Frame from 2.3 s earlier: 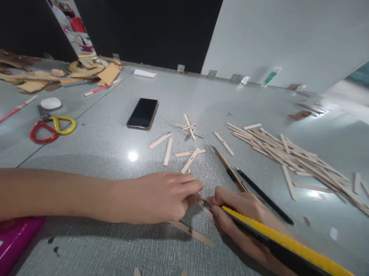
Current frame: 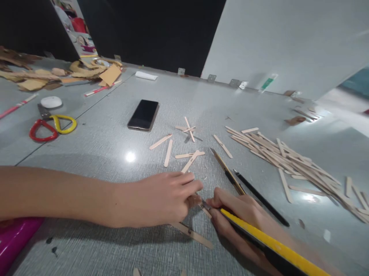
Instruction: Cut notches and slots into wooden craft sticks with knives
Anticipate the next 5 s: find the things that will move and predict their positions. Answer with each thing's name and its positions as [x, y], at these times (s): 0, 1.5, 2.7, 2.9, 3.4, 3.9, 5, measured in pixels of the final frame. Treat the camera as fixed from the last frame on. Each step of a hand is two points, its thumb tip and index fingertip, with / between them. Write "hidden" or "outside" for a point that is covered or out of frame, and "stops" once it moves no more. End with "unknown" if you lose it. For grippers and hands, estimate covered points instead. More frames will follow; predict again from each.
yellow and black utility knife: [268, 245] [272, 241] [273, 240] [275, 240] [288, 228] [277, 232] [257, 231]
left hand: [183, 206]/[178, 204] [185, 203]/[178, 203] [185, 206]/[179, 203] [184, 206]/[180, 202] [188, 213]/[186, 209] [189, 206]/[211, 206] [196, 226]/[212, 201]
right hand: [211, 208]/[225, 220] [212, 207]/[212, 214] [210, 208]/[227, 222] [211, 207]/[228, 221] [224, 188]/[223, 194] [222, 201]/[220, 213] [208, 208]/[212, 220]

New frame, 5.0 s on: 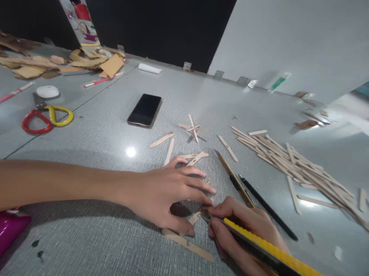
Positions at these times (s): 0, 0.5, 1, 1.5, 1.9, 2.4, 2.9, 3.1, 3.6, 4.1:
yellow and black utility knife: [265, 249] [269, 252] [270, 251] [269, 253] [269, 258] [283, 260] [268, 256] [268, 256] [250, 261] [263, 266]
left hand: [195, 236]/[215, 209] [195, 237]/[216, 209] [199, 245]/[214, 216] [201, 253]/[215, 216] [199, 253]/[219, 214] [197, 248]/[218, 203] [195, 263]/[222, 218] [196, 263]/[222, 217] [195, 261]/[218, 219] [193, 259]/[222, 220]
right hand: [210, 217]/[214, 230] [211, 212]/[212, 225] [210, 216]/[218, 236] [209, 216]/[219, 239] [210, 220]/[220, 240] [215, 218]/[223, 239] [210, 220]/[215, 237] [211, 221]/[216, 239] [210, 225]/[213, 240] [210, 227]/[221, 246]

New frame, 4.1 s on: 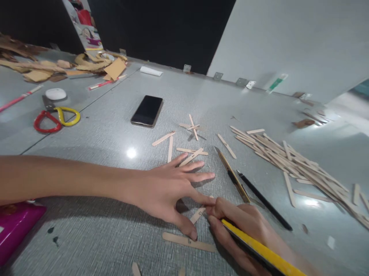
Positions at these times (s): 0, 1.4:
yellow and black utility knife: [258, 248] [266, 251]

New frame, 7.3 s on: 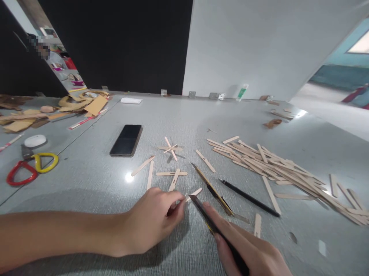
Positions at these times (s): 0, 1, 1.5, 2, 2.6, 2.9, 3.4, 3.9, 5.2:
yellow and black utility knife: [220, 237] [221, 239] [213, 230] [206, 223] [207, 223] [207, 225] [206, 224] [212, 226] [207, 224]

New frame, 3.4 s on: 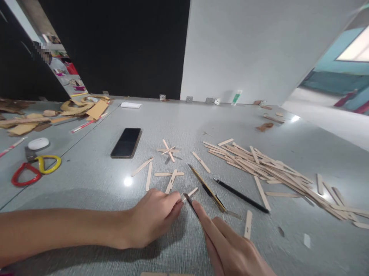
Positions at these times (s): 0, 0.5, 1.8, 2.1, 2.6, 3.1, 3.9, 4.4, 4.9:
yellow and black utility knife: [201, 219] [206, 221] [201, 220] [201, 220] [202, 223] [202, 223] [200, 221] [202, 224] [217, 209]
wooden craft stick: [183, 199] [185, 199] [184, 200] [184, 200] [186, 201] [186, 201] [185, 200] [187, 201] [184, 188]
left hand: [181, 202]/[171, 216] [180, 200]/[172, 214] [180, 201]/[173, 213] [180, 202]/[172, 214] [181, 201]/[173, 213] [181, 203]/[173, 214] [182, 202]/[176, 214] [182, 201]/[175, 214] [181, 190]/[171, 202]

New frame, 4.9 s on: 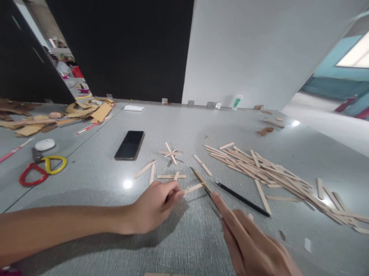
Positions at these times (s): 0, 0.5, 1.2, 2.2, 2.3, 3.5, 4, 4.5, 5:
yellow and black utility knife: [218, 212] [231, 200] [228, 187] [241, 200] [257, 220] [275, 232] [270, 233] [271, 235] [269, 232]
wooden craft stick: [186, 191] [189, 190] [189, 186] [189, 188] [191, 190] [192, 226] [194, 222] [190, 245] [197, 248]
left hand: [183, 192]/[173, 204] [186, 191]/[179, 203] [189, 188]/[179, 200] [187, 186]/[183, 199] [187, 189]/[182, 202] [185, 223]/[185, 227] [187, 221]/[187, 222] [183, 238]/[186, 241] outside/[205, 263]

